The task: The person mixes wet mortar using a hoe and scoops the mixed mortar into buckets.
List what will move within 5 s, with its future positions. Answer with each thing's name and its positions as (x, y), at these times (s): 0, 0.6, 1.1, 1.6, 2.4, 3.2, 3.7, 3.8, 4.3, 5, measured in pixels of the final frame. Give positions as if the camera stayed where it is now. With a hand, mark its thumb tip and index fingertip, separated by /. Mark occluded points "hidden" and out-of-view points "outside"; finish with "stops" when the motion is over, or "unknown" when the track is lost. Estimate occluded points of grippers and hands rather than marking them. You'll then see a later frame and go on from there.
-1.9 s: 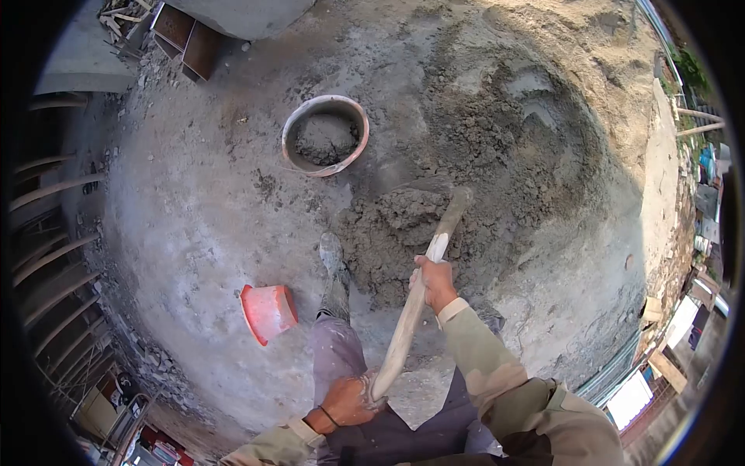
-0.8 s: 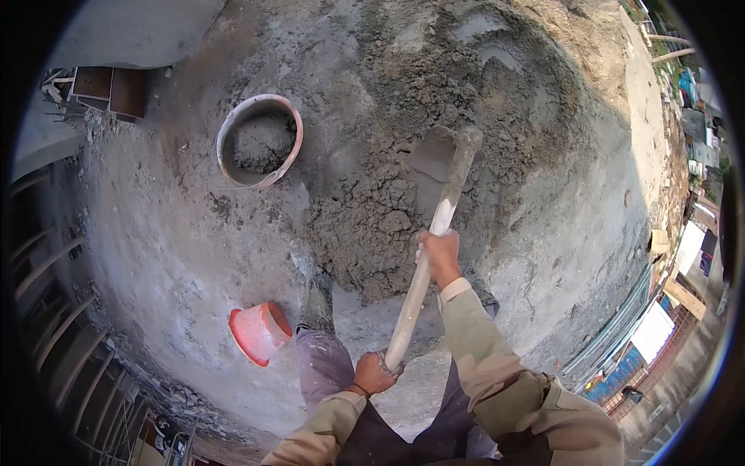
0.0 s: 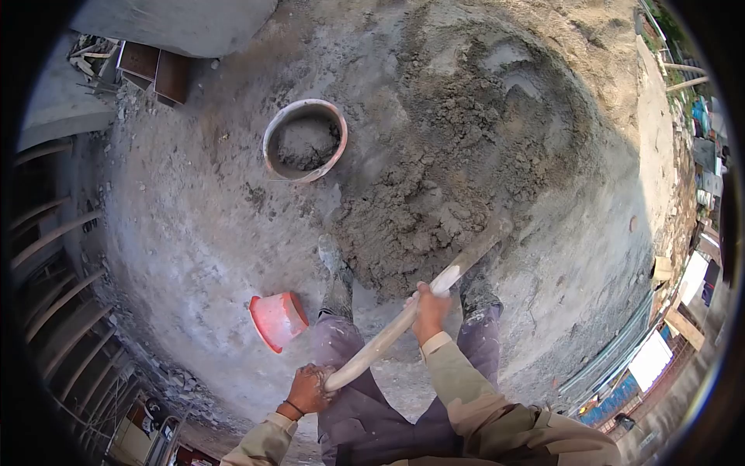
wooden-handled hoe: (433, 290) (386, 284) (440, 187) (401, 267) (385, 283) (529, 257) (447, 295) (427, 301) (372, 322) (468, 204)
left hand: (335, 391)/(334, 374) (303, 375)/(298, 369) (432, 323)/(419, 315) (382, 393)/(371, 379) (325, 373)/(317, 368) (490, 318)/(478, 306) (379, 361)/(370, 348) (324, 363)/(320, 353) (255, 353)/(254, 347) (417, 309)/(403, 298)
right hand: (420, 285)/(425, 286) (370, 283)/(373, 285) (424, 176)/(436, 178) (393, 262)/(400, 261) (378, 275)/(380, 278) (530, 237)/(530, 241) (443, 280)/(445, 283) (423, 288)/(425, 290) (358, 310)/(363, 309) (464, 186)/(469, 190)

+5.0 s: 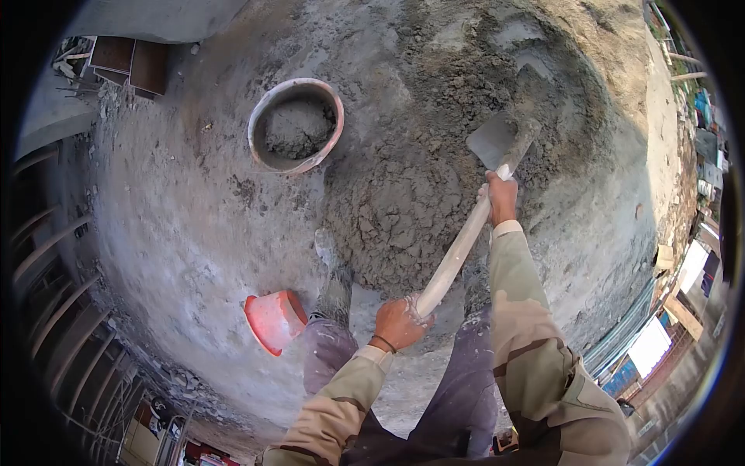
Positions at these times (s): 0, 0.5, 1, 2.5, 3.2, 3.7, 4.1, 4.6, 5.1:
wooden-handled hoe: (489, 198) (433, 286) (313, 294) (247, 174) (356, 284) (276, 183) (212, 189) (337, 303) (394, 296)
left hand: (433, 321)/(416, 308) (465, 410)/(438, 396) outside/(272, 454) (247, 399)/(232, 341) (262, 365)/(262, 355) (312, 327)/(303, 315) (245, 410)/(239, 368) (283, 400)/(281, 390) (334, 410)/(307, 380)
right hand: (482, 176)/(486, 180) (417, 260)/(422, 259) (326, 236)/(338, 233) (278, 135)/(285, 136) (340, 269)/(364, 259) (267, 157)/(283, 148) (241, 146)/(254, 145) (316, 299)/(335, 289) (387, 302)/(391, 302)

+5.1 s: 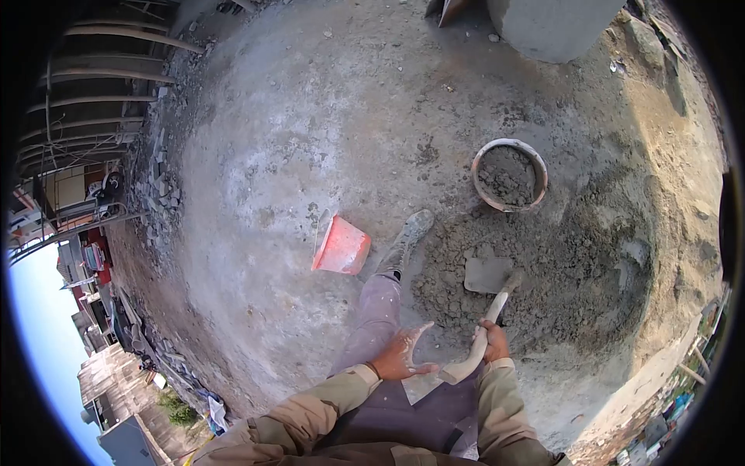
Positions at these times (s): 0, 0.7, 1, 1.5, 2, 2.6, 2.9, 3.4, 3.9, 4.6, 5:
wooden-handled hoe: (489, 319) (517, 309) (519, 316) (502, 314) (548, 283) (495, 292) (504, 298) (413, 245) (554, 297) (500, 322) (449, 298)
red plastic bucket: (341, 246) (362, 209) (408, 164) (407, 170) (429, 178) stops
left hand: (427, 360)/(422, 325) (343, 240)/(339, 238) (395, 198)/(389, 195) (398, 197)/(399, 199) (486, 365)/(482, 344) (490, 368)/(480, 360) (443, 399)/(437, 371) (291, 289)/(293, 279) (456, 367)/(459, 344) (492, 391)/(477, 372) (302, 359)/(311, 341)
right hand: (483, 319)/(481, 321) (512, 317)/(511, 323) (512, 319)/(511, 326) (506, 293)/(502, 298) (553, 264)/(556, 268) (486, 277)/(485, 279) (503, 284)/(503, 286) (417, 228)/(423, 232) (563, 278)/(564, 281) (493, 303)/(490, 304) (456, 282)/(460, 287)

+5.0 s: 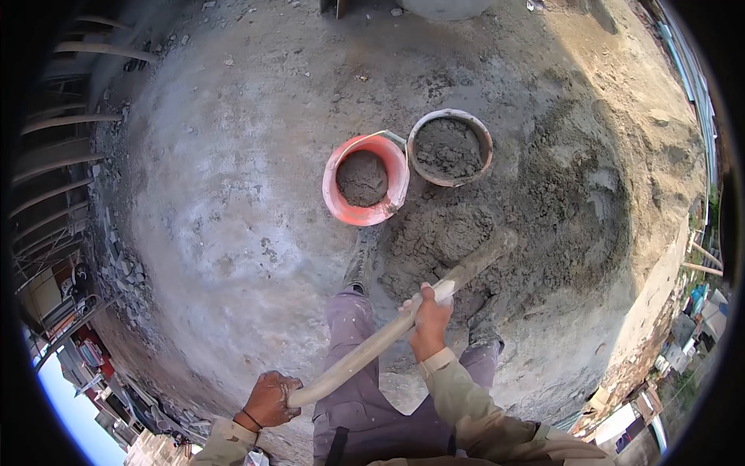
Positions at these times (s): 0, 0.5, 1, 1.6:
wooden-handled hoe: (421, 305) (457, 302) (551, 275) (529, 313)
left hand: (299, 410)/(300, 389) (321, 354)/(322, 342) (505, 354)/(498, 336) (526, 395)/(508, 375)
right hand: (423, 286)/(429, 289) (466, 284)/(470, 283) (550, 258)/(549, 261) (519, 292)/(518, 295)

